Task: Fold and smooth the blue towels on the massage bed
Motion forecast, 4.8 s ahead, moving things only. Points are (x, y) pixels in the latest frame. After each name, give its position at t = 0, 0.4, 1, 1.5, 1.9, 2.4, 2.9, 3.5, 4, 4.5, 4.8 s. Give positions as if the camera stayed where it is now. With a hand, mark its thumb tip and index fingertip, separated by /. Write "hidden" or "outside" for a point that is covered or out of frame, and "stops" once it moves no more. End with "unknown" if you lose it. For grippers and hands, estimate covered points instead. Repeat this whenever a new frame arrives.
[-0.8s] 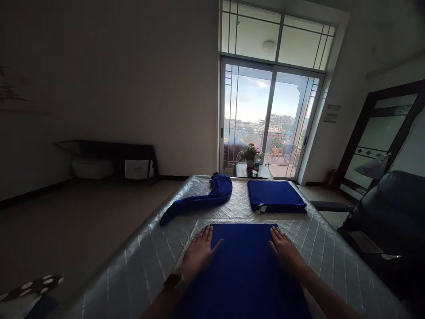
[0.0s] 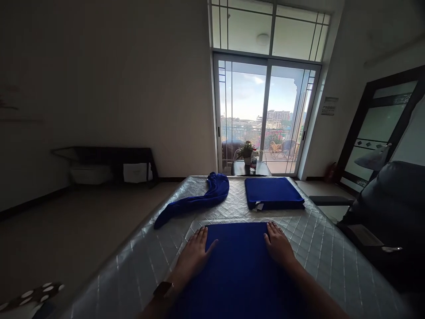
left hand: (216, 242)/(207, 229) (217, 242)/(206, 230) (244, 238)/(233, 227) (264, 236)/(254, 227) (222, 233)/(212, 224) unknown

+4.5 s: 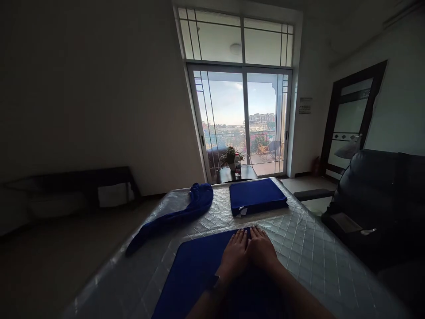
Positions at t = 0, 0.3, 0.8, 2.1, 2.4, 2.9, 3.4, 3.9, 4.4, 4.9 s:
left hand: (253, 241)/(247, 231) (227, 245)/(223, 234) (193, 249)/(185, 240) (194, 248)/(187, 240) (194, 248)/(186, 240) (195, 248)/(187, 239) (206, 244)/(200, 235) (250, 238)/(242, 229) (197, 247)/(188, 240) (199, 247)/(188, 240)
right hand: (250, 241)/(250, 228) (248, 239)/(250, 228) (249, 239)/(250, 228) (247, 239)/(251, 228) (246, 240)/(250, 227) (244, 239)/(250, 226) (244, 240)/(250, 226) (247, 241)/(248, 228) (246, 239)/(250, 227) (246, 253)/(251, 237)

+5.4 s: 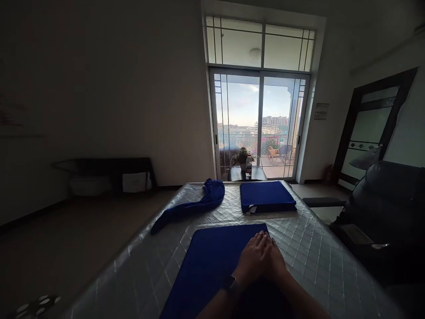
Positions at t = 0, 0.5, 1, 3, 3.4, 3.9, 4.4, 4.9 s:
left hand: (273, 249)/(269, 236) (224, 252)/(215, 240) (208, 256)/(199, 244) (198, 298)/(195, 267) (200, 295)/(195, 268) (199, 292)/(196, 267) outside/(245, 277) outside/(283, 268)
right hand: (257, 256)/(255, 238) (256, 247)/(260, 235) (258, 249)/(261, 235) (260, 284)/(263, 262) (260, 288)/(263, 265) (261, 313)/(262, 269) (258, 315)/(269, 268) (264, 305)/(259, 277)

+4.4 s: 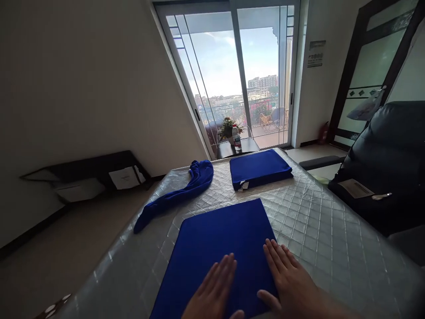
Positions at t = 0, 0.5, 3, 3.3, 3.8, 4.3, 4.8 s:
left hand: (239, 310)/(236, 266) (293, 308)/(280, 248) unknown
right hand: (258, 291)/(265, 248) (264, 279)/(257, 254) (255, 243)/(260, 221) (254, 243)/(260, 220) (260, 245)/(254, 224) (254, 243)/(259, 221) (255, 243)/(259, 222)

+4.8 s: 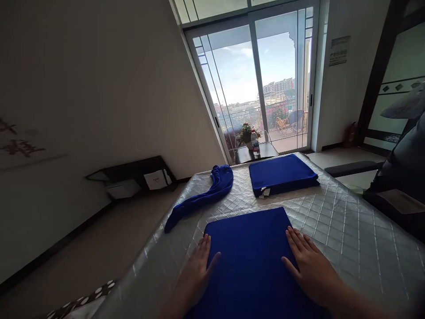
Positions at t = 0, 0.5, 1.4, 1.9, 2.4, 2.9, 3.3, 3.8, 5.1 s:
right hand: (281, 258)/(284, 233) (272, 226)/(279, 211) (274, 226)/(278, 211) (276, 231)/(271, 212) (274, 224)/(277, 210) (274, 226)/(276, 211) (277, 223)/(277, 210) (283, 217)/(278, 208) (284, 220)/(280, 207)

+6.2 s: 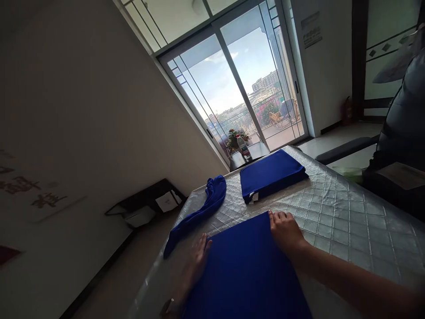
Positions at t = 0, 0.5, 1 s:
left hand: (208, 243)/(206, 234) (209, 243)/(204, 234) (279, 219)/(276, 209)

